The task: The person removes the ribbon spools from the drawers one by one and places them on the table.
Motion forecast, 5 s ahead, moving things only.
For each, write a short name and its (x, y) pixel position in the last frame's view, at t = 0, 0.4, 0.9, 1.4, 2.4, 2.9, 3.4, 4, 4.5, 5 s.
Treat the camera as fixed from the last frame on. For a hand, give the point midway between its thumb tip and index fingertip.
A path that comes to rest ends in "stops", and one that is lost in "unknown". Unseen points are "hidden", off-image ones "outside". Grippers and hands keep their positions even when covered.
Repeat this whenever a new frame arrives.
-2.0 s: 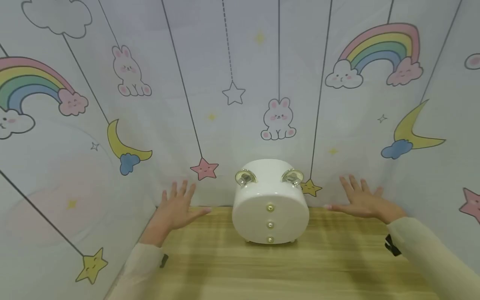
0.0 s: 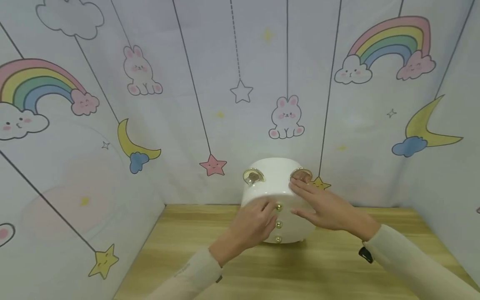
white arched drawer with gold knob: (279, 205) (279, 205) (279, 205) (280, 204) (279, 207) (280, 213) (280, 217) (281, 221) (282, 223) (282, 225)
left hand: (272, 211) (276, 210) (276, 205) (275, 202) (274, 209) (274, 217) (274, 225) (275, 233) (277, 235) (278, 238)

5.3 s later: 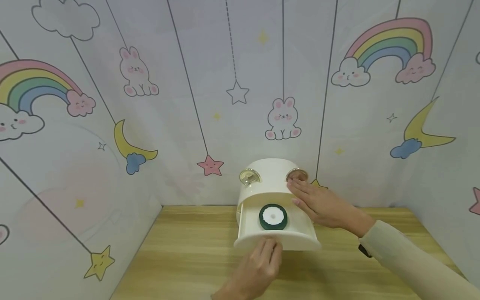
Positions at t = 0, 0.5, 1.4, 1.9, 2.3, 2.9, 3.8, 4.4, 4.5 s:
left hand: (272, 244) (275, 241) (270, 210) (275, 216) (277, 219) stops

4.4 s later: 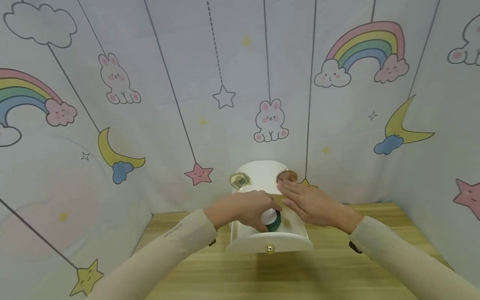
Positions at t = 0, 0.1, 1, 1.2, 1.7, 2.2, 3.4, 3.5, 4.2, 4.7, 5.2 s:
dark green ribbon spool: (268, 218) (268, 218) (249, 205) (237, 202) (214, 203) (205, 205) (210, 224) (210, 226) (209, 228) stops
left hand: (270, 220) (270, 220) (251, 209) (240, 206) (219, 205) (209, 206) (211, 223) (211, 225) (211, 228) (211, 227) (215, 216)

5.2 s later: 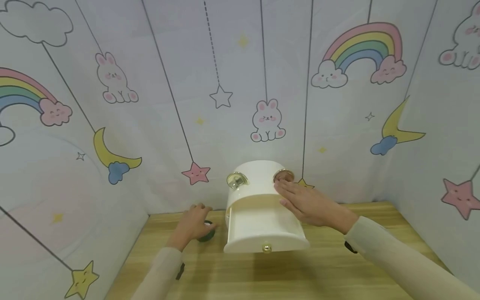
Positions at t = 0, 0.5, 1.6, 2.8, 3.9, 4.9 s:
white arched drawer with gold knob: (266, 232) (266, 232) (266, 232) (265, 234) (264, 224) (263, 209)
left hand: (212, 216) (219, 204) (254, 236) (265, 249) (264, 232) (259, 212)

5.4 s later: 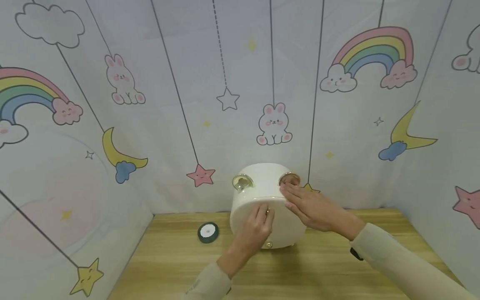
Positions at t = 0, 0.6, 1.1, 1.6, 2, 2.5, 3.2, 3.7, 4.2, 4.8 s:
left hand: (265, 213) (265, 213) (266, 215) (268, 225) (267, 229) (266, 229) (264, 228) (264, 227) (265, 228) (266, 238)

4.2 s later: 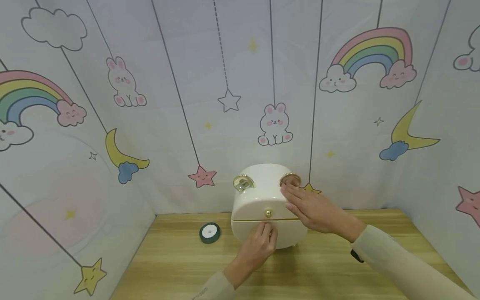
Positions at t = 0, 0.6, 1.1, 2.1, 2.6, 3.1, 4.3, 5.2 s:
white rectangular drawer with gold knob: (269, 231) (270, 235) (271, 241) (273, 249) (274, 254) stops
left hand: (266, 227) (268, 237) (269, 246) (273, 261) (275, 269) (274, 273) (279, 272) (276, 256)

